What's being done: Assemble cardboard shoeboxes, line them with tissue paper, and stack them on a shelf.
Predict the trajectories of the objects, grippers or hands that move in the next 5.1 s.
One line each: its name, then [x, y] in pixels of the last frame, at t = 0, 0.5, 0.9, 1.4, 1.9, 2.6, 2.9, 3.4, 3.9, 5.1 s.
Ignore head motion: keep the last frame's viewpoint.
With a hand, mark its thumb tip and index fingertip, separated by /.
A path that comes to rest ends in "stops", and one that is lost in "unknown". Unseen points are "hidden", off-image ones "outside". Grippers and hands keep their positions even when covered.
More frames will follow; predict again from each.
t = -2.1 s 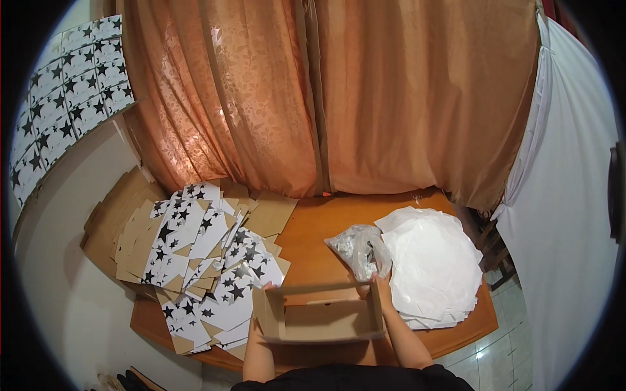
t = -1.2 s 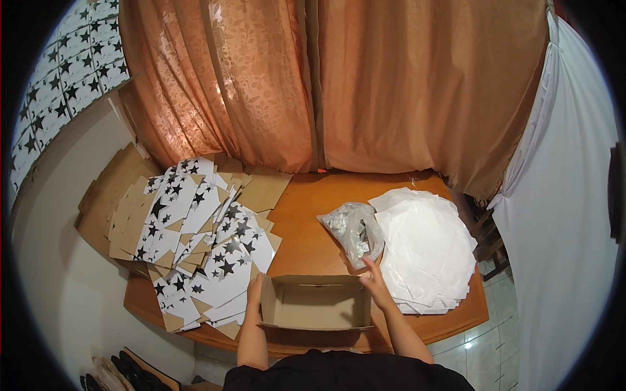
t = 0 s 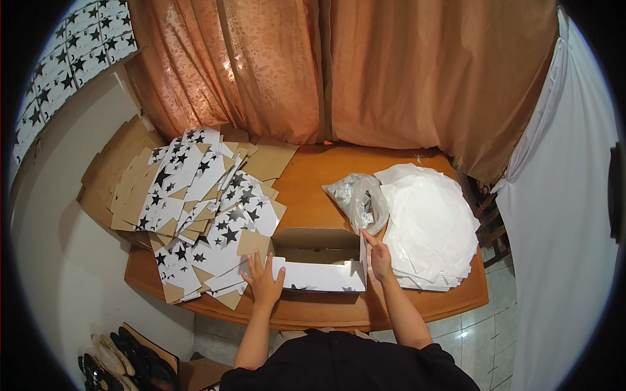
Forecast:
star-patterned shoebox: [317, 264] [313, 262] [317, 261] [315, 262] [317, 265] [318, 266] [299, 244] [311, 273] [309, 276] [319, 280]
left hand: [284, 271]/[270, 256] [284, 270]/[254, 257] [288, 279]/[281, 261] [290, 279]/[283, 262] [291, 260]/[270, 235] [263, 247]/[260, 250] [194, 243]/[228, 243] [263, 281]/[259, 267] [264, 292]/[262, 282] [312, 315]/[319, 290]
right hand: [374, 242]/[362, 229] [344, 262]/[351, 242] [345, 258]/[355, 232] [350, 252]/[358, 232] [342, 260]/[352, 241] [373, 246]/[363, 249] [393, 230]/[376, 242] [366, 278]/[365, 265] [363, 287]/[366, 270] [322, 313]/[328, 286]

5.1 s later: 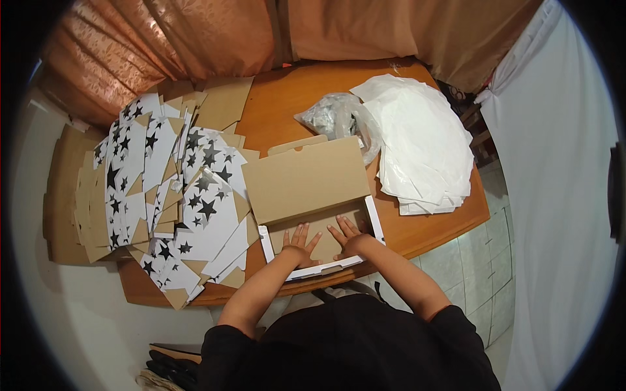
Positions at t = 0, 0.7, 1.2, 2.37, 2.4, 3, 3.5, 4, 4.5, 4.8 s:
white tissue paper sheet: [423, 140] [423, 140] [425, 141] [295, 188] [291, 189] [314, 221] [321, 219] [326, 222] [324, 224] [321, 231]
left hand: [322, 264]/[319, 234] [395, 192]/[391, 182] [409, 183]/[408, 168] [198, 171]/[189, 168] [191, 168]/[182, 166] [275, 161]/[265, 156] [335, 232]/[349, 215] [334, 243]/[345, 229] [338, 239]/[350, 224] [343, 244]/[354, 231]
right hand: [332, 259]/[328, 226] [420, 174]/[425, 159] [423, 178]/[422, 175] [387, 221]/[382, 216] [384, 224]/[378, 218] [367, 246]/[374, 250] [371, 243]/[377, 249] [354, 273]/[354, 252] [357, 260]/[348, 255] [359, 258]/[352, 257]

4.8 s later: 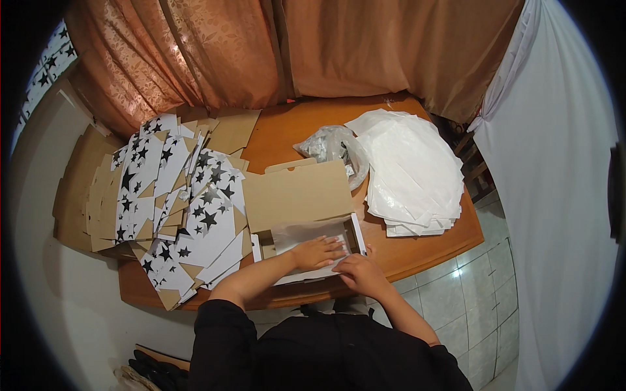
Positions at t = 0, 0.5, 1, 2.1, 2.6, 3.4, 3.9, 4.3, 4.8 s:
small silica gel packet: hidden hidden hidden hidden hidden hidden hidden [345, 160] [355, 140]
left hand: [332, 264]/[344, 253] [312, 262]/[316, 254] [312, 267]/[315, 262] [299, 265]/[296, 260] [299, 250]/[294, 227] [300, 243]/[299, 236] [295, 245]/[297, 239] [300, 250]/[301, 244] [293, 249]/[294, 243]
right hand: [343, 274]/[337, 272] [346, 272]/[342, 271] [346, 274]/[341, 271] [321, 242]/[324, 238] [360, 203]/[359, 194] [343, 180]/[346, 176] [346, 171]/[347, 172] [342, 162]/[346, 163] [352, 141]/[351, 142]

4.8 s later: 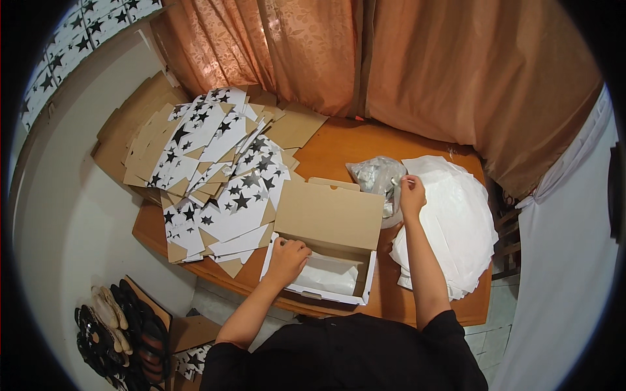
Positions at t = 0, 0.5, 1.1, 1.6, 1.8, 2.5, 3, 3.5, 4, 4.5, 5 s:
star-patterned shoebox: [323, 256] [323, 256] [323, 256] [323, 256] [323, 256] [323, 256] [326, 258] [322, 262] [319, 275] stops
white tissue paper sheet: [328, 275] [328, 275] [318, 270] [317, 268] [316, 270] [317, 274] [318, 275] [318, 275] hidden hidden hidden
small silica gel packet: [404, 181] hidden hidden hidden hidden [320, 266] [318, 275] [318, 275] hidden hidden hidden
left hand: [307, 259]/[309, 255] [321, 253]/[316, 245] [319, 245]/[317, 246] [298, 254]/[296, 254] [302, 272]/[298, 266] [300, 272]/[299, 268] [288, 282]/[291, 270] [286, 288]/[290, 286] [301, 299]/[305, 293] [303, 299]/[302, 298] [301, 298]/[297, 284]
right hand: [401, 180]/[401, 181] [340, 244]/[351, 215] [337, 251]/[339, 253] [346, 269]/[345, 267] [343, 280]/[340, 273] [321, 264]/[325, 262] [378, 218]/[398, 211] [384, 228]/[401, 224] [340, 284]/[397, 268] [334, 296]/[361, 281] [338, 299]/[357, 287]

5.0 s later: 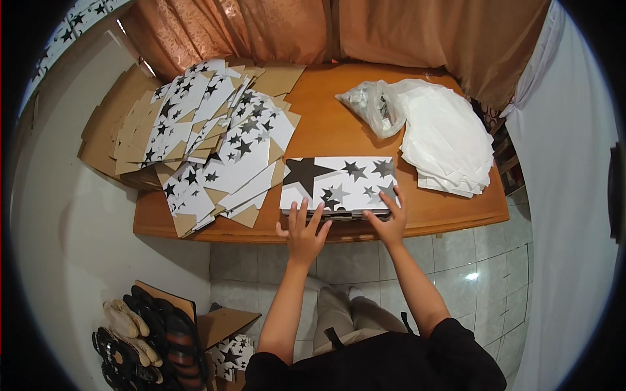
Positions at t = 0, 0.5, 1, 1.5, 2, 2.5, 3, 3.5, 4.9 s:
star-patterned shoebox: [339, 186] [339, 186] [340, 186] [345, 179] [345, 178] [343, 177] [343, 177] [343, 177] [272, 159]
left hand: [328, 223]/[321, 206] [325, 218]/[320, 204] [327, 219]/[322, 207] [334, 214]/[331, 200] [342, 214]/[335, 196] [329, 212]/[326, 196] [328, 208]/[327, 195] [337, 206]/[326, 196] [238, 220]/[229, 191]
right hand: [366, 214]/[381, 195] [367, 213]/[378, 199] [363, 217]/[366, 205] [372, 204]/[371, 195] [370, 205]/[374, 194] [367, 208]/[368, 197] [352, 211]/[349, 206] [352, 205]/[354, 197] [340, 211]/[382, 163]

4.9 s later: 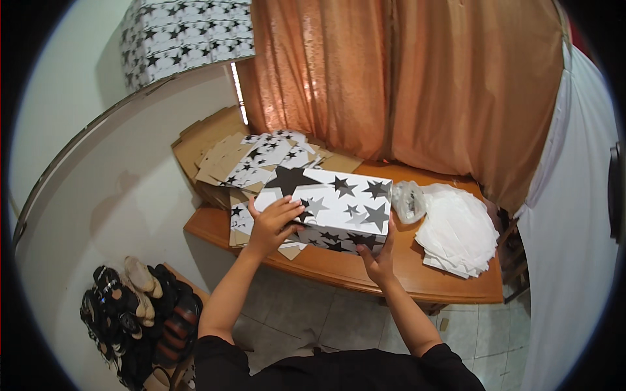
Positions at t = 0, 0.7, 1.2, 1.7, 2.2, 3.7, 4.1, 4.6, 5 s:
star-patterned shoebox: [328, 207] [175, 67] [131, 74] [131, 71] [128, 82] [134, 72] [134, 72] [134, 72] hidden
star-patterned shoebox blank: [262, 159] [262, 159] [262, 159] [262, 159] [262, 159] [263, 167] [265, 172] [278, 190] [335, 211]
left hand: [300, 229]/[303, 210] [110, 96]/[103, 79] [93, 103]/[89, 86] [122, 88]/[115, 79] [114, 96]/[104, 101] [261, 207]/[260, 194] [238, 190]/[239, 186] [225, 175]/[232, 176] [281, 177]/[285, 185]
right hand: [358, 247]/[387, 220] [190, 77]/[229, 46] [130, 77]/[140, 47] [139, 87]/[139, 69] [128, 80]/[133, 90] [290, 188]/[288, 189] [303, 199]/[304, 196] [365, 197]/[370, 197] [418, 211]/[418, 215]

